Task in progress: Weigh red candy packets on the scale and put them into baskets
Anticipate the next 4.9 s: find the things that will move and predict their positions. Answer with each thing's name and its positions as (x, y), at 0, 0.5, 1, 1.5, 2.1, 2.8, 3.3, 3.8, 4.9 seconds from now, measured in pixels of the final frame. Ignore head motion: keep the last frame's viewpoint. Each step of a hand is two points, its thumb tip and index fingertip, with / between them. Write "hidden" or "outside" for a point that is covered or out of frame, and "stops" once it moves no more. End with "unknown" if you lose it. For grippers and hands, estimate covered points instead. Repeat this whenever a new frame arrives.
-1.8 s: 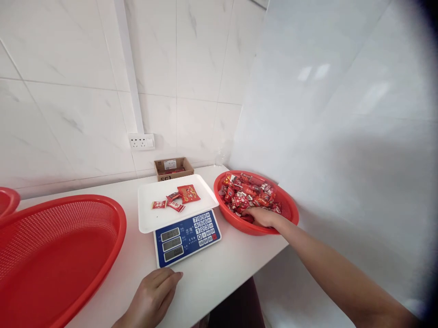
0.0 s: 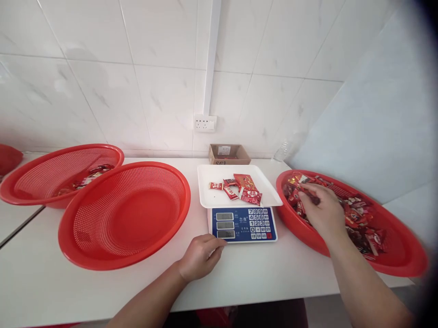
small red and white candy packet: (216, 186) (216, 186) (216, 186) (216, 186) (221, 183) (226, 180) hidden hidden hidden
dark red candy packet: (230, 182) (230, 182) (230, 182) (230, 182) (230, 182) (230, 182) (234, 178) (240, 181) hidden
left hand: (220, 246)/(228, 247) (220, 245)/(228, 245) (279, 234)/(276, 207) (250, 195)/(234, 176) (230, 172)/(230, 167) (224, 179)/(223, 176) (255, 196)/(242, 175) (248, 183)/(238, 180) (266, 202)/(256, 179)
right hand: (303, 192)/(299, 185) (307, 219)/(300, 215) (308, 221)/(299, 215) (308, 225)/(299, 214) stops

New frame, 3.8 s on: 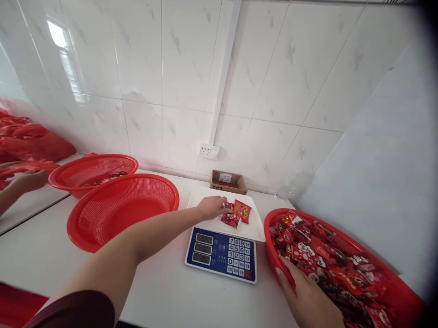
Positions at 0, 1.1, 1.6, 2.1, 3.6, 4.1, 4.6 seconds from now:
large red packet with gold print: (242, 210) (242, 210) (242, 210) (242, 210) (157, 219) (172, 211) (172, 211)
red patterned snack packet: (231, 220) (236, 220) (204, 186) (171, 199) stops
left hand: (232, 210)/(226, 205) (247, 233)/(245, 208) (211, 191)/(208, 180) (173, 192)/(168, 187) (164, 215)/(160, 206) unknown

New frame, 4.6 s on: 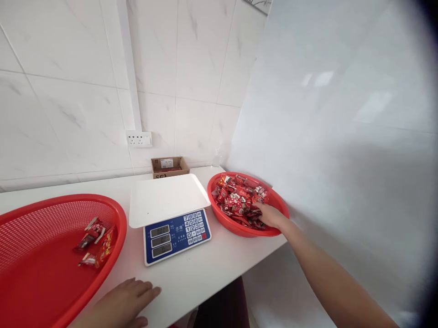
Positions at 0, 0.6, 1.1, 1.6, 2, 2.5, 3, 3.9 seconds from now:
red packet with white lettering: hidden (236, 189) (157, 196) stops
large plain red packet: hidden hidden hidden hidden (234, 201) (240, 197) (240, 201) (200, 181)
right hand: (259, 217)/(251, 205) (236, 191)/(235, 183) (213, 185)/(214, 177) (227, 216)/(223, 211) (237, 199)/(235, 198) (248, 186)/(245, 184) (239, 195)/(240, 195) (207, 184)/(206, 183)

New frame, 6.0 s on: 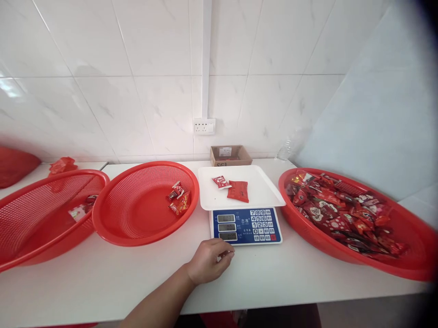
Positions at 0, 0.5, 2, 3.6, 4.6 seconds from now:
small red and yellow candy: hidden (227, 222) (227, 197) stops
small red candy with cream label: hidden hidden (219, 174) (238, 195) (238, 195)

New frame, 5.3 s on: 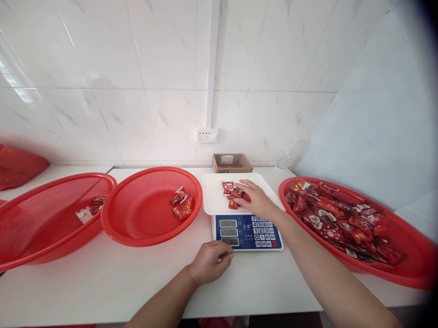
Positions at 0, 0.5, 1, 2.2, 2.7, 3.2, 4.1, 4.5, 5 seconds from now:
red packet with white lettering: (228, 187) (228, 187) (228, 187) (229, 176) hidden hidden (138, 205) stops
large plain red packet: (245, 196) (245, 196) (245, 196) (245, 196) (245, 196) (245, 196) (249, 195) (235, 177) hidden
dark red and black candy: (239, 193) (239, 192) (239, 192) (235, 173) hidden hidden (147, 213) stops
left hand: (230, 255)/(235, 259) (232, 258)/(237, 262) (237, 253)/(242, 255) (232, 178)/(231, 175) (165, 206)/(165, 204) (186, 186)/(186, 177) (264, 198)/(254, 193) (242, 174)/(235, 183) (170, 202)/(166, 198)
right hand: (236, 199)/(234, 186) (315, 229)/(311, 226) unknown

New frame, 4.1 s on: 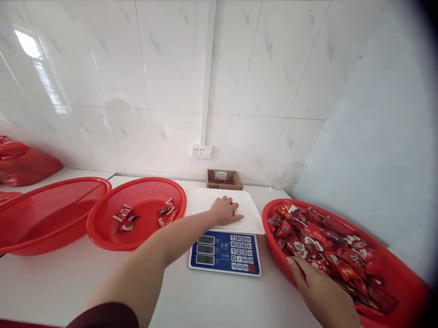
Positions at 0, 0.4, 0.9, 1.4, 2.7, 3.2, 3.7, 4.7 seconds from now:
large plain red packet: (231, 212) (218, 193) hidden hidden (140, 209) stops
small red sachet with white label: hidden hidden hidden hidden hidden (302, 220) (219, 205) (205, 208)
small red sachet with white label: hidden hidden hidden hidden hidden (305, 233) (226, 216) (224, 214)
left hand: (244, 217)/(238, 211) (225, 190)/(219, 198) (155, 211)/(153, 206) (146, 214)/(153, 205) (207, 272)/(213, 275) stops

